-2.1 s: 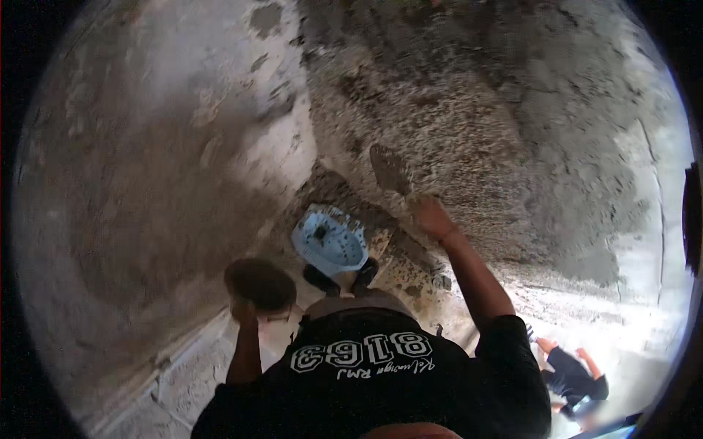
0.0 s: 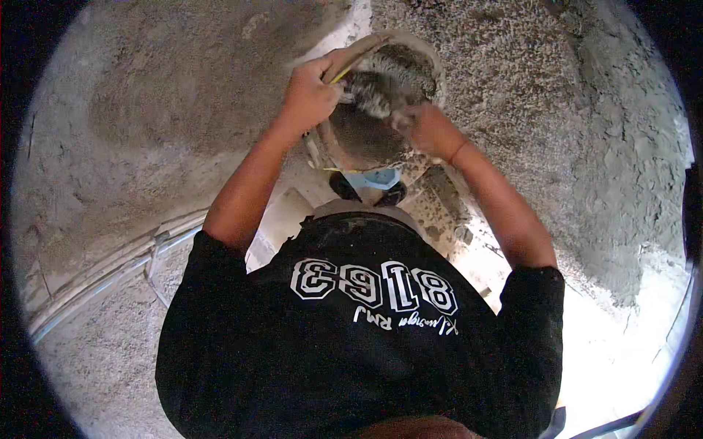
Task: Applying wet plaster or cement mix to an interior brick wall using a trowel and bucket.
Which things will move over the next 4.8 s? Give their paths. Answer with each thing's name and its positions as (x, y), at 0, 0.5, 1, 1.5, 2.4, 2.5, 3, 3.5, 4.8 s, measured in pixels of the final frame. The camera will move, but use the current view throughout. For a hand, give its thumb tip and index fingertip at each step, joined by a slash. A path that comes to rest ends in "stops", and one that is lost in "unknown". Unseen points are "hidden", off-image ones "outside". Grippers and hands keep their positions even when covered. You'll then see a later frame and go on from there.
mortar-coated bucket with yellow handle: (373, 104) (358, 98) (348, 97) (287, 99) (333, 71) (335, 70) (328, 88) (309, 110) (303, 126)
trowel with wooden handle: (376, 101) (359, 103) (343, 113) (291, 117) (376, 115) (377, 113) (392, 77) (410, 0) hidden
left hand: (325, 90)/(344, 66) (310, 81)/(330, 53) (322, 87)/(326, 62) (248, 115)/(242, 97) (286, 70)/(284, 47) (290, 70)/(289, 50) (276, 86)/(276, 81) (266, 112)/(262, 104) (261, 133)/(254, 126)
right hand: (397, 135)/(390, 121) (385, 127)/(378, 122) (350, 132)/(362, 126) (309, 138)/(295, 128) (416, 147)/(424, 134) (417, 139)/(425, 128) (438, 106)/(445, 87) (478, 27)/(498, 15) outside

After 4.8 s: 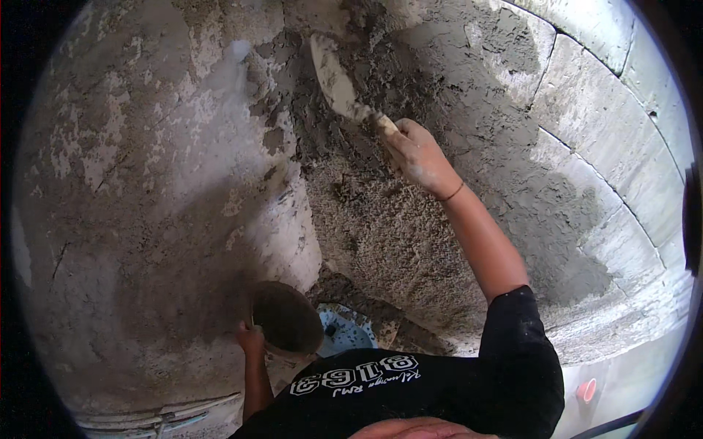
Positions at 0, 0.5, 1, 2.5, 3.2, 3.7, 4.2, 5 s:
mortar-coated bucket with yellow handle: (286, 319) (288, 324) (288, 323) (296, 302) (329, 285) (340, 275) (349, 281) (329, 293)
trowel with wooden handle: (342, 90) (375, 43) (319, 64) (335, 282) (319, 299) (335, 292) (340, 301) (324, 287)
left hand: (253, 328)/(244, 322) (259, 333)/(255, 335) (258, 331)/(256, 331) (268, 303)/(263, 293) (296, 276)/(293, 263) (306, 268)/(304, 253) (330, 272)/(331, 252) (294, 287)/(290, 273)
right hand: (385, 131)/(387, 144) (375, 77)/(387, 79) (341, 94)/(347, 87) (363, 300)/(366, 298) (345, 312)/(346, 308) (361, 307)/(360, 301) (360, 313)/(359, 311) (343, 308)/(344, 305)

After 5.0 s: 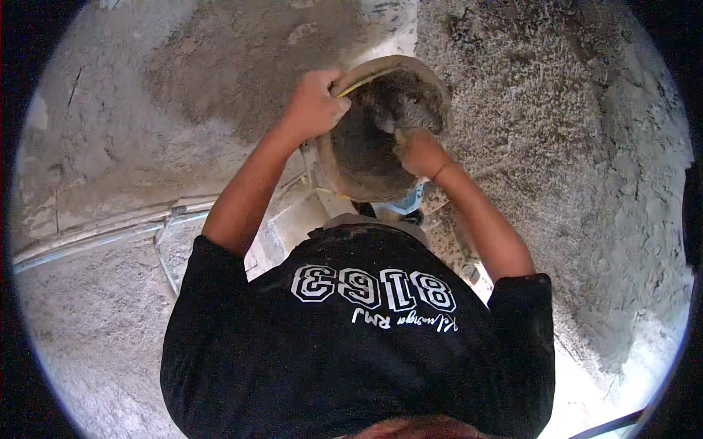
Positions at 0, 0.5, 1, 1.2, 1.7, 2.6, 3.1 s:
mortar-coated bucket with yellow handle: (382, 127) (369, 133) (358, 117) (365, 112) (351, 108) (267, 118) (274, 119)
trowel with wooden handle: (386, 119) (358, 157) (360, 150) (371, 150) (385, 144) (305, 105) (306, 108)
left hand: (342, 103)/(345, 86) (355, 113)/(370, 89) (320, 100)/(318, 87) (323, 94)/(322, 83) (312, 95)/(310, 90) (225, 134)/(225, 131) (208, 131)/(223, 122)
right hand: (395, 153)/(399, 150) (377, 178)/(368, 173) (388, 177)/(385, 157) (410, 184)/(412, 161) (425, 175)/(423, 155) (360, 104)/(356, 88) (355, 106)/(351, 92)

